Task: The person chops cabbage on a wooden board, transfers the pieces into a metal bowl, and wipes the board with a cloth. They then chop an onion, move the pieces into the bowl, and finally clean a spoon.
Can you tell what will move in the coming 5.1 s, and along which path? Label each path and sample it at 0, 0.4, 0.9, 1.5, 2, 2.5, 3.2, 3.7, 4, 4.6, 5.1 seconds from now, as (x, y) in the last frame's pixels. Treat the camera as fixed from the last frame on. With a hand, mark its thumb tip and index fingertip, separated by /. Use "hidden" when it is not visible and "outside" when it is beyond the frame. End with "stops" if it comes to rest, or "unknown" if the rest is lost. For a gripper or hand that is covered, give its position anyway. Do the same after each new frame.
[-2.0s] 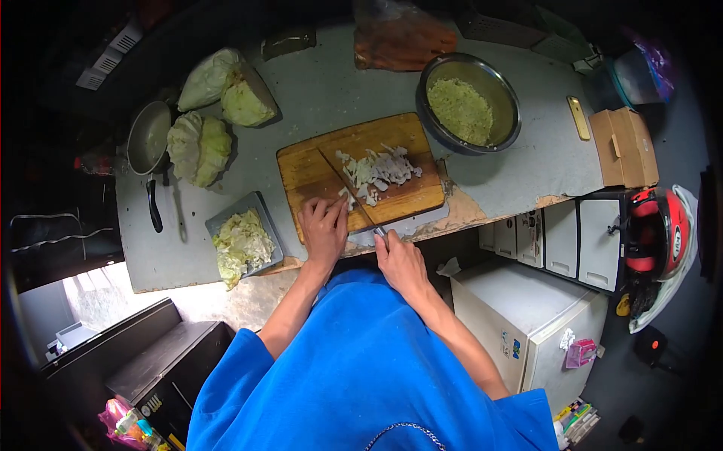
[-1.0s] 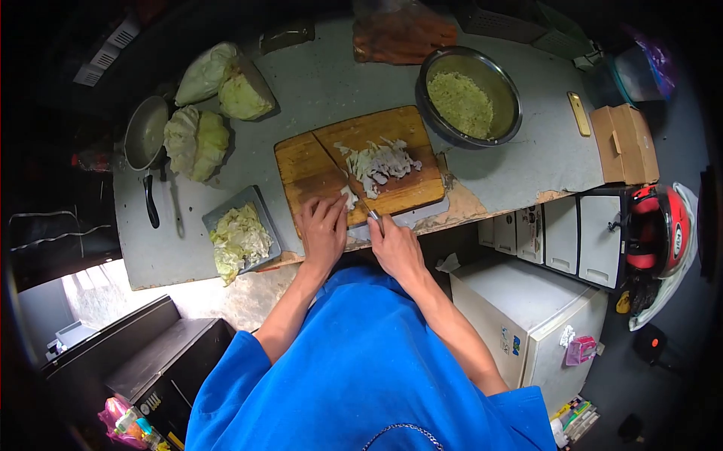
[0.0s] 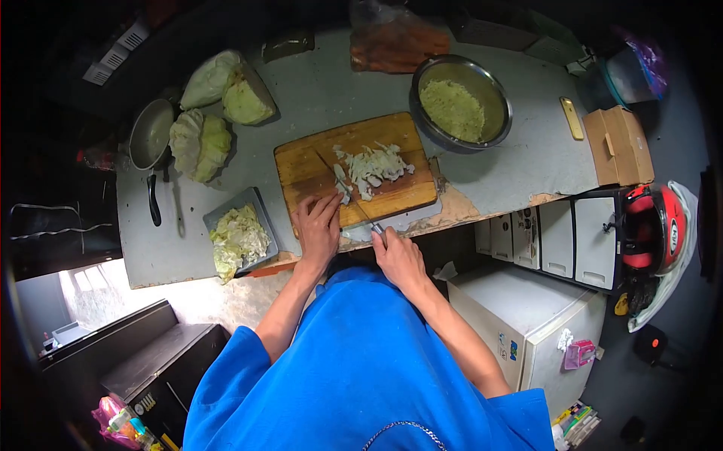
large kitchen knife: (354, 200) (352, 197) (358, 205) (354, 201) (355, 197) (364, 188) (353, 203) (355, 201) (363, 201) (351, 208) (341, 214)
left hand: (337, 210)/(341, 196) (335, 209)/(339, 196) (287, 137)/(284, 119) (350, 122)/(341, 96) (343, 202)/(338, 198) (342, 206)/(337, 203) (340, 105)/(341, 98) (358, 124)/(357, 100) (323, 126)/(322, 104) (350, 133)/(350, 106) (345, 143)/(347, 118)
right hand: (374, 235)/(388, 243) (374, 236)/(388, 243) (376, 233)/(388, 241) (376, 233)/(388, 241) (380, 231)/(393, 243) (384, 222)/(396, 232) (376, 236)/(389, 249) (377, 234)/(388, 244) (384, 236)/(393, 250) (375, 241)/(386, 252) (362, 248)/(372, 255)

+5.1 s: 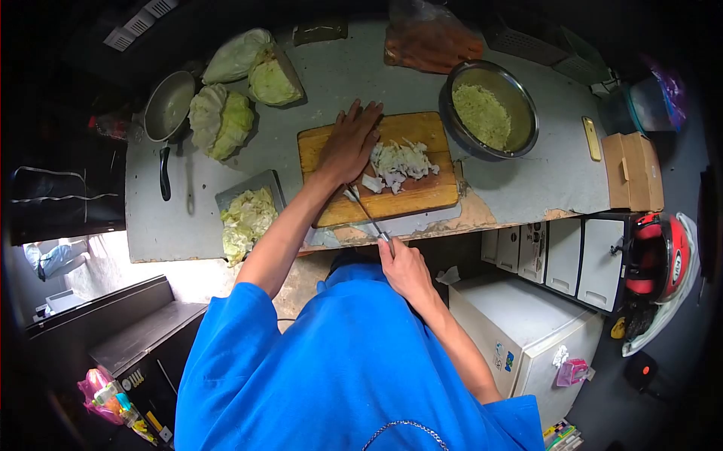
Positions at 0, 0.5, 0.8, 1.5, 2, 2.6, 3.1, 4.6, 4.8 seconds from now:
large kitchen knife: (363, 207) (360, 207) (365, 204) (376, 201) (382, 196) (394, 191) (394, 193) (413, 189) (429, 170)
right hand: (380, 243)/(388, 252) (379, 239)/(390, 252) (386, 237)/(395, 249) (395, 228)/(406, 242) (402, 226)/(411, 239) (409, 222)/(417, 235) (410, 220)/(419, 233) (429, 210)/(437, 203) (446, 199)/(457, 197)

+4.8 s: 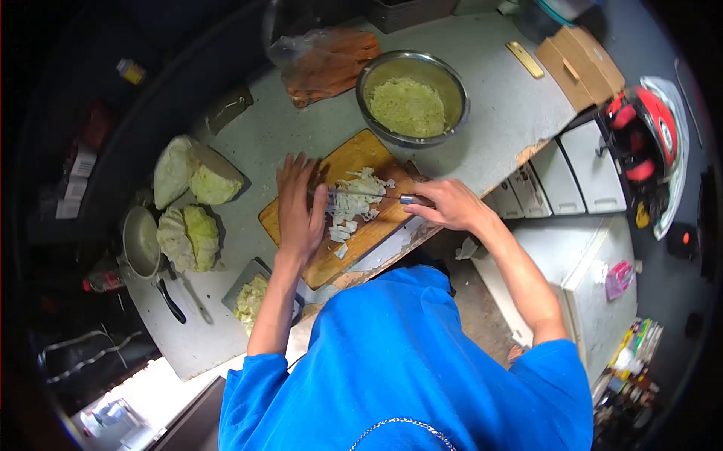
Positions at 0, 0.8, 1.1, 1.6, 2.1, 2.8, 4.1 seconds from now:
large kitchen knife: (378, 196) (395, 181) (387, 184) (352, 180) (383, 166) (402, 192) (400, 192)
pile of chopped white cabbage: (356, 200) (363, 198) (359, 201) (360, 204) (360, 204) (379, 200) (368, 203)
left hand: (328, 189)/(319, 164) (381, 203)/(335, 173) (361, 210)/(324, 189) (205, 257)/(186, 256) (318, 207)/(271, 181) (393, 210)/(380, 182) (381, 200)/(370, 181)
right hand: (408, 213)/(419, 203) (426, 203)/(428, 194) (423, 201)/(427, 192) (398, 198)/(402, 189) (417, 198)/(420, 193) (426, 234)/(429, 227) (421, 229)/(423, 223)

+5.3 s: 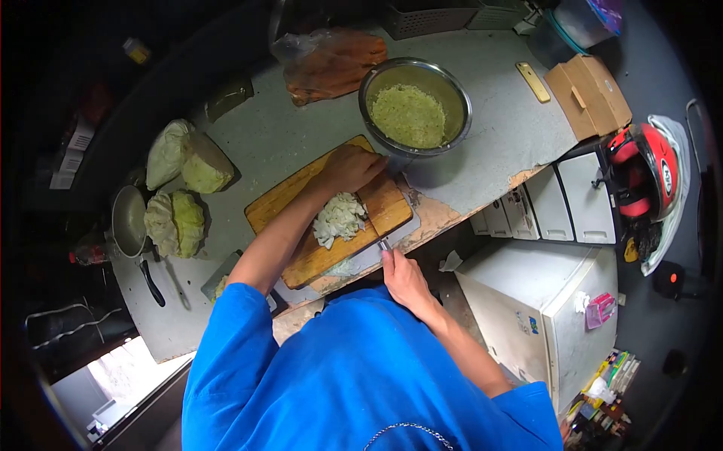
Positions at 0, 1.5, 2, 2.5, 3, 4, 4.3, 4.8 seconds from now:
large kitchen knife: (369, 220) (364, 225) (357, 222) (349, 222) (349, 218) (353, 234) (353, 228) (361, 224)
left hand: (384, 157)/(375, 162) (377, 162)/(366, 171) (362, 145)/(354, 157) (363, 153)/(353, 161) (360, 141)/(353, 154) (307, 244)/(307, 236) (310, 252)/(309, 241) (320, 257)/(320, 245)
right hand: (385, 251)/(393, 260) (380, 253)/(386, 271) (372, 252)/(381, 265) (363, 252)/(374, 261) (362, 248)/(371, 257) (388, 237)/(385, 224) (385, 226)/(373, 215) (386, 221)/(370, 215)

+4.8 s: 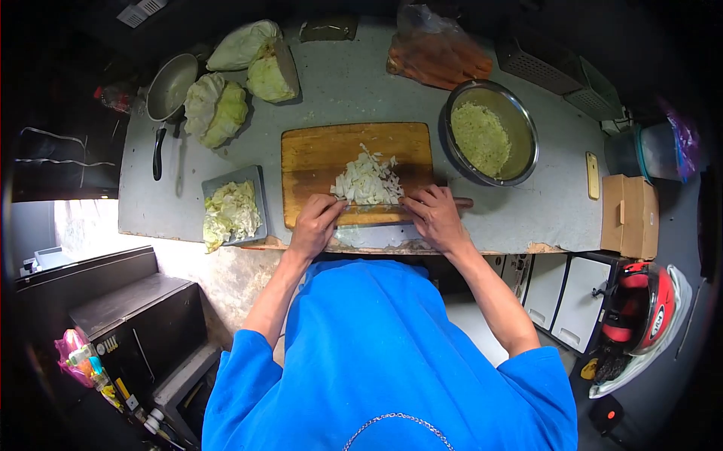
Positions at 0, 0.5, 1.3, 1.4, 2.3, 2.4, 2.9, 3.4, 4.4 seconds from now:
large kitchen knife: (391, 205) (394, 201) (390, 197) (390, 194) (390, 188) (389, 189) (390, 189) (392, 180) (388, 177)
left hand: (337, 214)/(343, 202) (336, 210)/(344, 199) (333, 206)/(341, 195) (332, 200)/(340, 189) (331, 197)/(340, 187) (332, 198)/(342, 188) (330, 196)/(342, 185) (330, 186)/(341, 176) (333, 183)/(342, 175)
right hand: (414, 215)/(404, 201) (415, 215)/(405, 199) (410, 210)/(401, 196) (411, 205)/(401, 190) (410, 201)/(402, 186) (409, 204)/(400, 188) (408, 199)/(400, 186) (410, 196)/(401, 179) (407, 184)/(400, 174)

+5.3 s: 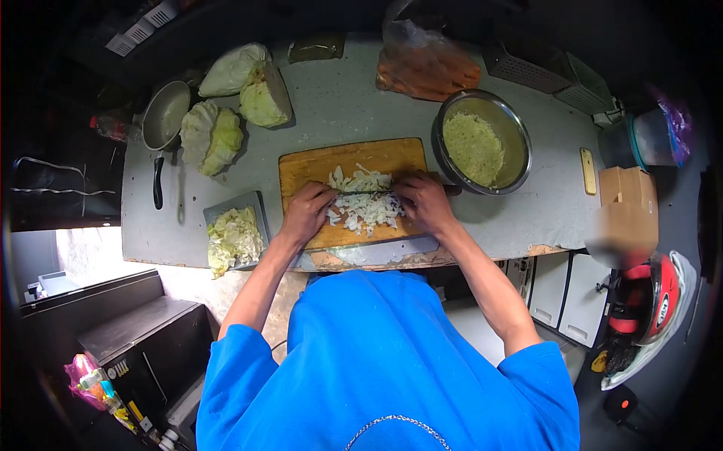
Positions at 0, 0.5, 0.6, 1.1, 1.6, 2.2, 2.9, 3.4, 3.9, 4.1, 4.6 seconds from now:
large kitchen knife: (384, 192) (383, 195) (386, 193) (382, 194) (392, 200) (385, 207) (380, 190) (380, 190) hidden hidden hidden
metal spoon: hidden hidden hidden hidden hidden hidden (588, 100) (227, 333) (158, 392) (149, 393) (158, 417)
left hand: (329, 200)/(337, 192) (329, 204)/(335, 195) (329, 204)/(334, 197) (355, 192)/(356, 180) (439, 169)/(437, 163) (434, 168)/(430, 162) (477, 210)/(472, 192) (258, 361)/(250, 345) (179, 402)/(173, 395) (164, 399)/(160, 395) (163, 417)/(162, 415)
right hand: (403, 199)/(394, 186) (402, 202)/(395, 192) (402, 206)/(393, 193) (483, 196)/(477, 183) (562, 70)/(558, 67) (521, 56)/(521, 53) (576, 105)/(573, 94) (227, 350)/(229, 341) (163, 400)/(165, 397) (152, 398)/(154, 396) (156, 413)/(158, 410)

